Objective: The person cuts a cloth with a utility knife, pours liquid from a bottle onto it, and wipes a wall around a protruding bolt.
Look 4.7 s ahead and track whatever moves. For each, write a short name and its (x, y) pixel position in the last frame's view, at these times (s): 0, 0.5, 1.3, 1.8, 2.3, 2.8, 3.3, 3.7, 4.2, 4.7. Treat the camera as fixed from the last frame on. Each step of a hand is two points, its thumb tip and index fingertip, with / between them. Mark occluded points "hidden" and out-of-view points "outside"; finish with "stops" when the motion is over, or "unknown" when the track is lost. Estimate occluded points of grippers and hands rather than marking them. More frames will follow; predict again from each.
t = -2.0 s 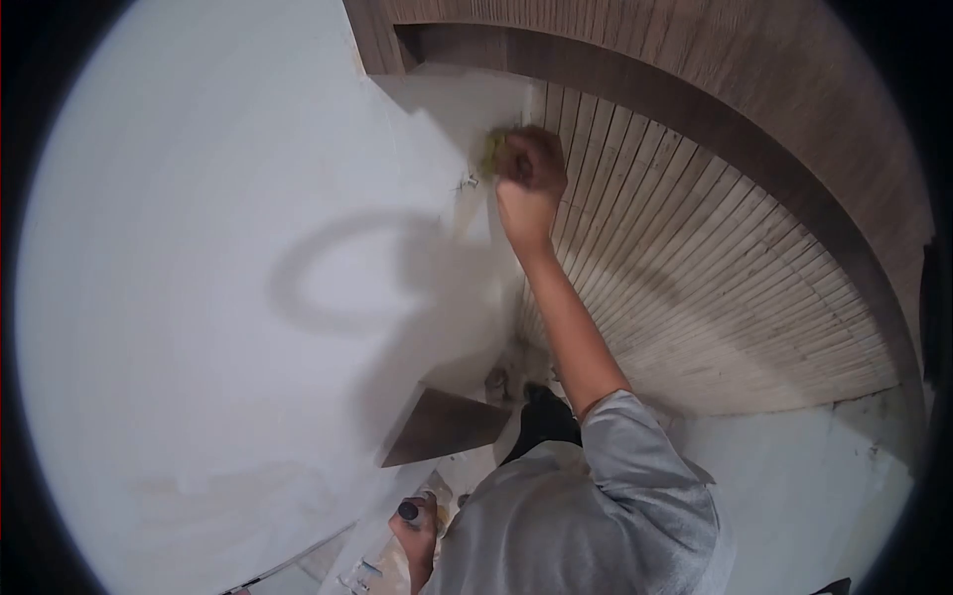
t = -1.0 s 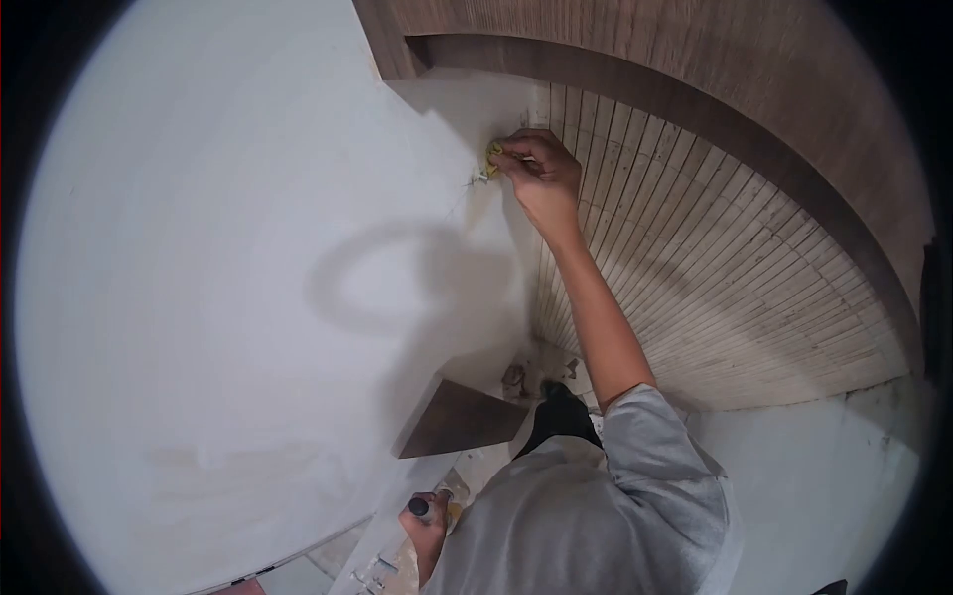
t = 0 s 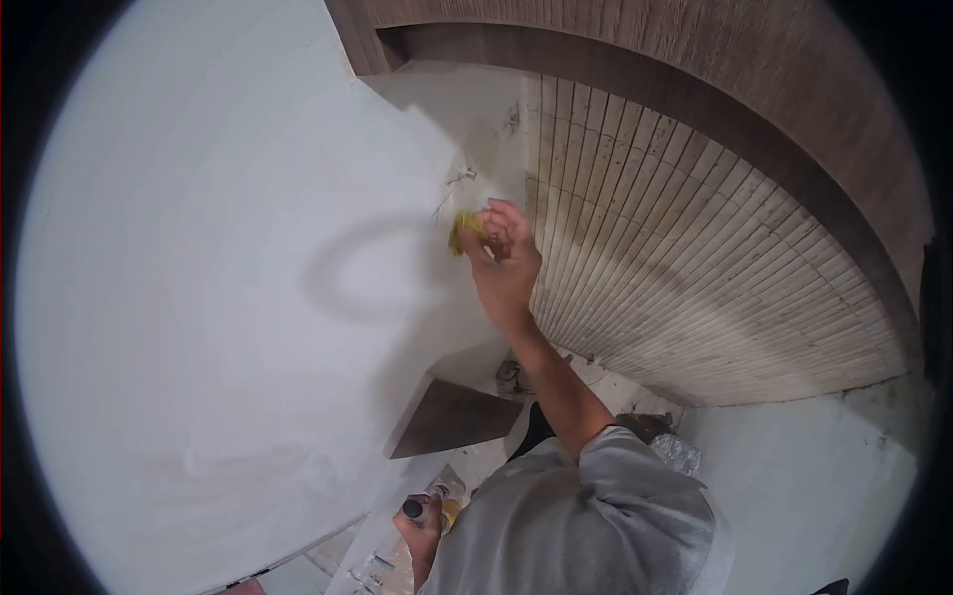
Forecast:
yellow cloth: (465, 232) (454, 220) (462, 208) (468, 205) (457, 195) (453, 206) (462, 191) (496, 141) (449, 169) (514, 151)
right hand: (463, 226)/(467, 214) (462, 195)/(464, 186) (466, 209)/(465, 182) (477, 210)/(474, 185) (469, 207)/(471, 181) (467, 213)/(464, 191) (468, 202)/(472, 182) (496, 153)/(496, 145) (467, 164)/(468, 159) (519, 158)/(523, 140)

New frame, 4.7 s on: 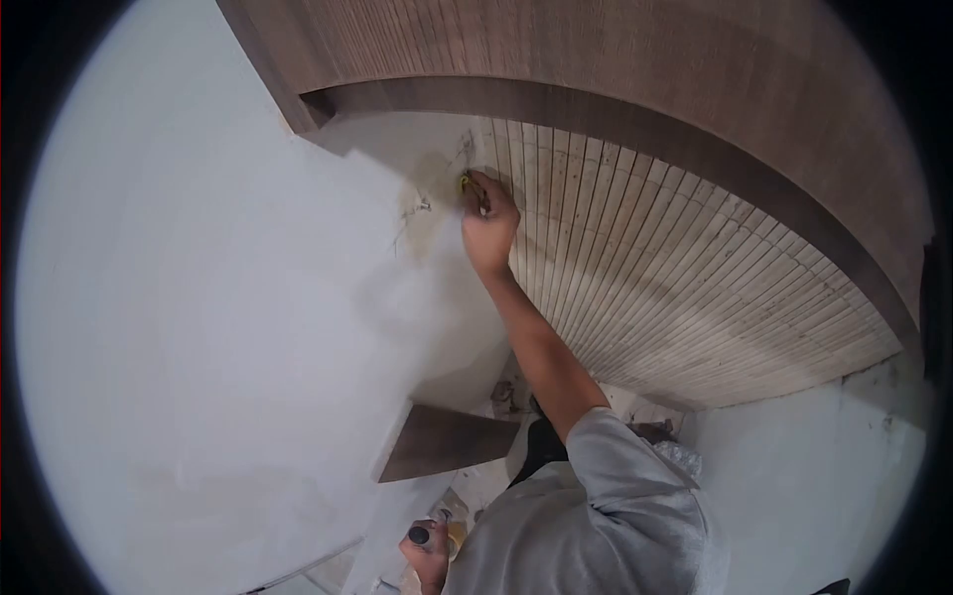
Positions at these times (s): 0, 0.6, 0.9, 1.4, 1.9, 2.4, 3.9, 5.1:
yellow cloth: (466, 184) (466, 171) (458, 171) (454, 163) (455, 161) (459, 141) (472, 158) (479, 163)
right hand: (472, 190)/(473, 172) (473, 176)/(469, 163) (476, 171)/(471, 161) (464, 178)/(459, 166) (462, 168)/(460, 160) (460, 156)/(457, 150) (482, 160)/(481, 152) (477, 176)/(473, 164)

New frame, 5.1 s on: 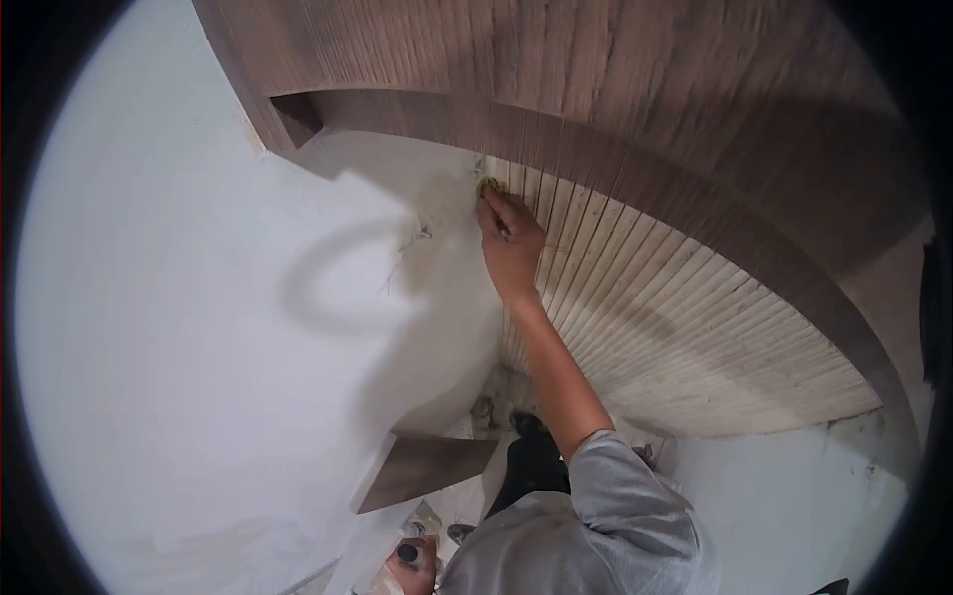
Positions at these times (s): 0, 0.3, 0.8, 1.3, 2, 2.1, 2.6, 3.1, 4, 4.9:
yellow cloth: (490, 187) (495, 184) (480, 198) (479, 200) (505, 257) (502, 226) (483, 192) (481, 172) (480, 166) (479, 151)
clear bottle with black cap: (408, 555) (411, 551) (404, 556) (401, 556) (451, 524) (461, 520) (471, 517) (459, 517) (449, 519) (447, 514)
left hand: (430, 543)/(425, 548) (432, 539)/(428, 545) (427, 544)/(422, 549) (423, 544)/(418, 550) (471, 513)/(463, 514) (480, 510)/(471, 510) (491, 507)/(482, 507) (478, 508)/(472, 509) (471, 510)/(464, 512) (470, 506)/(463, 508)
right hand: (486, 202)/(483, 188) (484, 193)/(483, 179) (482, 192)/(481, 189) (485, 191)/(483, 188) (510, 253)/(514, 239) (509, 224)/(512, 207) (498, 173)/(495, 160) (494, 167)/(488, 155) (496, 173)/(482, 158) (483, 173)/(475, 165)

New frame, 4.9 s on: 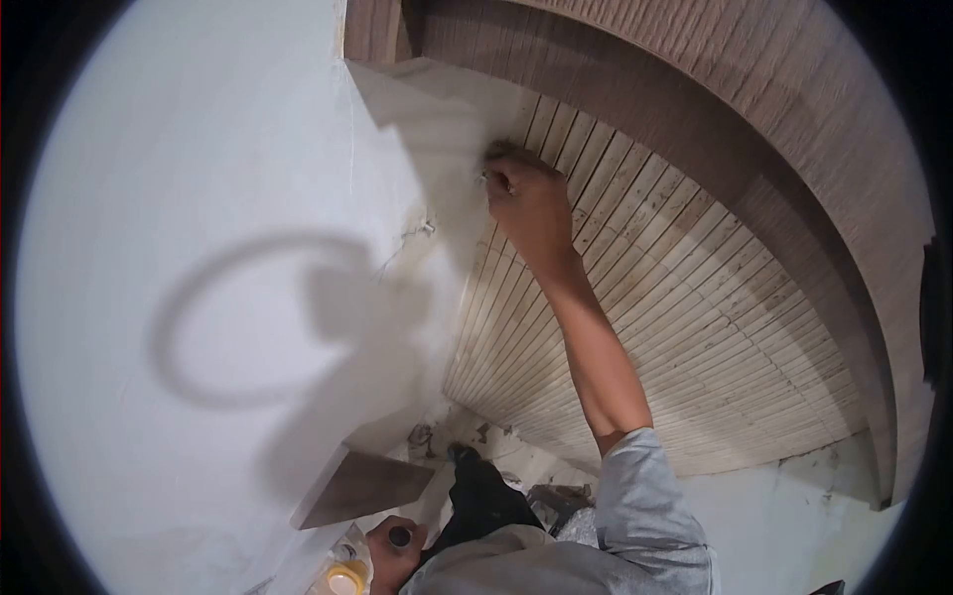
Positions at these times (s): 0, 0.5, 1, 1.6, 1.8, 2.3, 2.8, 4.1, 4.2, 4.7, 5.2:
yellow cloth: (496, 153) (496, 152) (493, 160) (512, 183) (512, 173) (493, 170) (487, 172) (484, 192) (486, 192) (471, 232) (459, 227)
clear bottle with black cap: (399, 537) (401, 541) (404, 540) (412, 543) (407, 547) (401, 549) (398, 548) (399, 554) (399, 553) (396, 553) (389, 557)
left hand: (424, 530)/(416, 531) (424, 531)/(415, 532) (427, 529)/(419, 530) (433, 533)/(426, 534) (430, 536)/(421, 537) (422, 539)/(415, 540) (420, 539)/(413, 540) (420, 543)/(413, 544) (420, 543)/(413, 544) (417, 543)/(410, 545) (413, 547)/(405, 549)
right hand: (495, 175)/(489, 166) (501, 169)/(497, 164) (496, 173)/(493, 165) (520, 180)/(531, 175) (524, 177)/(526, 170) (509, 175)/(504, 163) (502, 179)/(491, 160) (500, 185)/(489, 168) (500, 182)/(493, 166) (501, 203)/(514, 196) (451, 238)/(463, 217)

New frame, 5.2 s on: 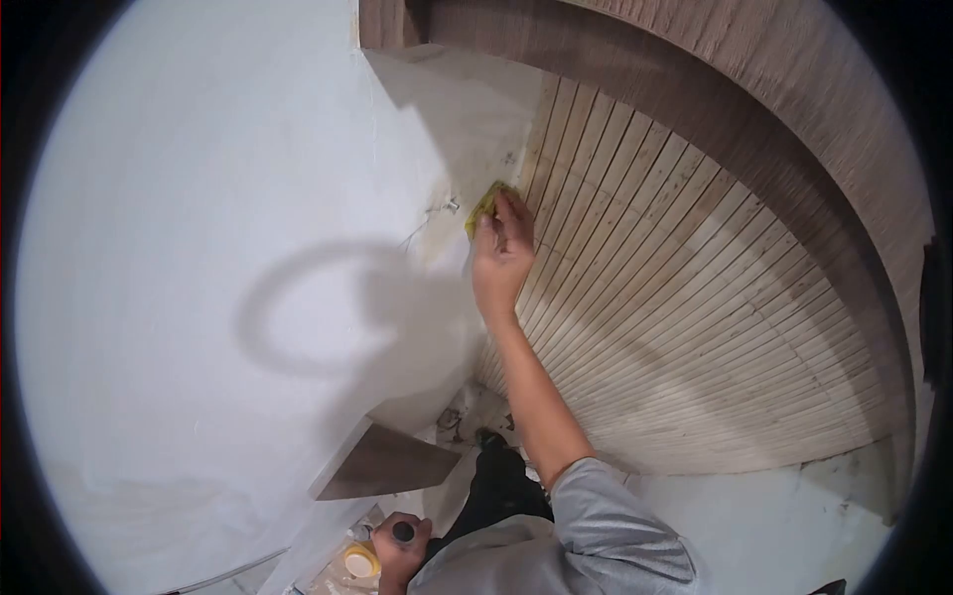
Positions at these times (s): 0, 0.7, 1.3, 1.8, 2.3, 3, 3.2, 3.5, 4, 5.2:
yellow cloth: (485, 207) (493, 161) (495, 156) (494, 173) (474, 191) (439, 235) (433, 220) (432, 219) (428, 249) (427, 240)
clear bottle with black cap: (404, 533) (403, 532) (397, 529) (398, 528) (398, 530) (386, 543) (382, 542) stops
left hand: (428, 524)/(420, 526) (428, 522)/(420, 525) (423, 521)/(414, 524) (424, 521)/(415, 522) (424, 521)/(414, 523) (414, 531)/(405, 533) (411, 532)/(402, 533) (406, 530)/(398, 533) stops
right hand: (478, 218)/(489, 197) (489, 175)/(491, 162) (491, 181)/(486, 169) (494, 194)/(482, 178) (473, 196)/(473, 184) (441, 230)/(445, 210) (444, 225)/(448, 206) (447, 220)/(450, 203) (440, 239)/(444, 220) (431, 245)/(442, 220)

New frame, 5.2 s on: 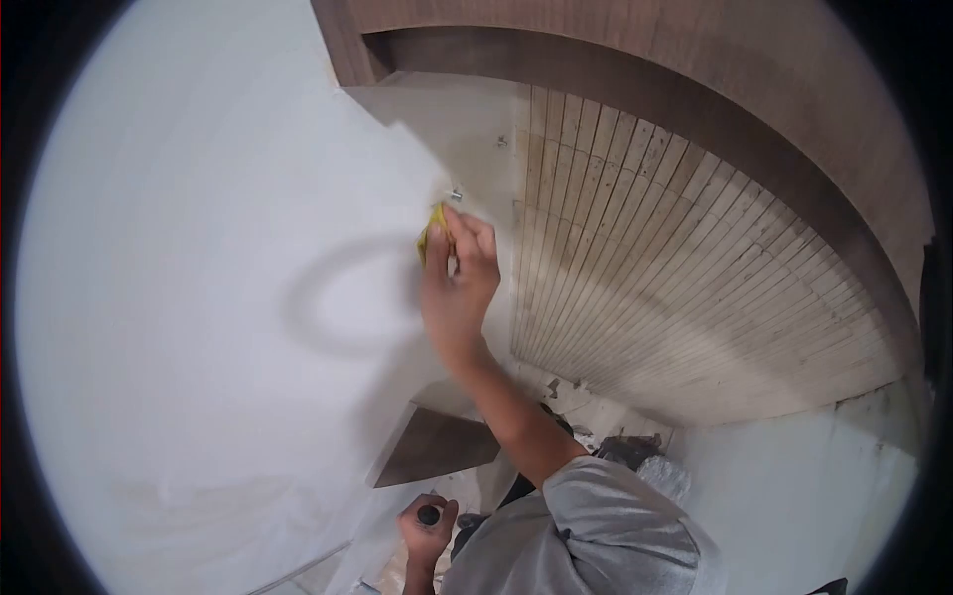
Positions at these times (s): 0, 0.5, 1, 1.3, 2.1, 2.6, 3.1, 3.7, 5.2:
yellow cloth: (432, 232) (470, 199) (477, 180) (476, 190) (486, 182) (553, 241) (612, 503) (647, 580) outside
clear bottle with black cap: (429, 518) (430, 513) (430, 511) (426, 509) (419, 514) (420, 506) (369, 594) outside outside
left hand: (452, 504)/(445, 506) (456, 499)/(449, 503) (455, 499)/(450, 501) (451, 497)/(444, 499) (447, 500)/(440, 503) (449, 492)/(441, 494) (402, 588)/(395, 586) outside outside
right hand: (436, 236)/(442, 211) (484, 199)/(475, 185) (482, 216)/(463, 197) (481, 239)/(465, 226) (488, 180)/(491, 165) (557, 241)/(562, 223) (632, 488)/(627, 484) (657, 582)/(663, 572) outside

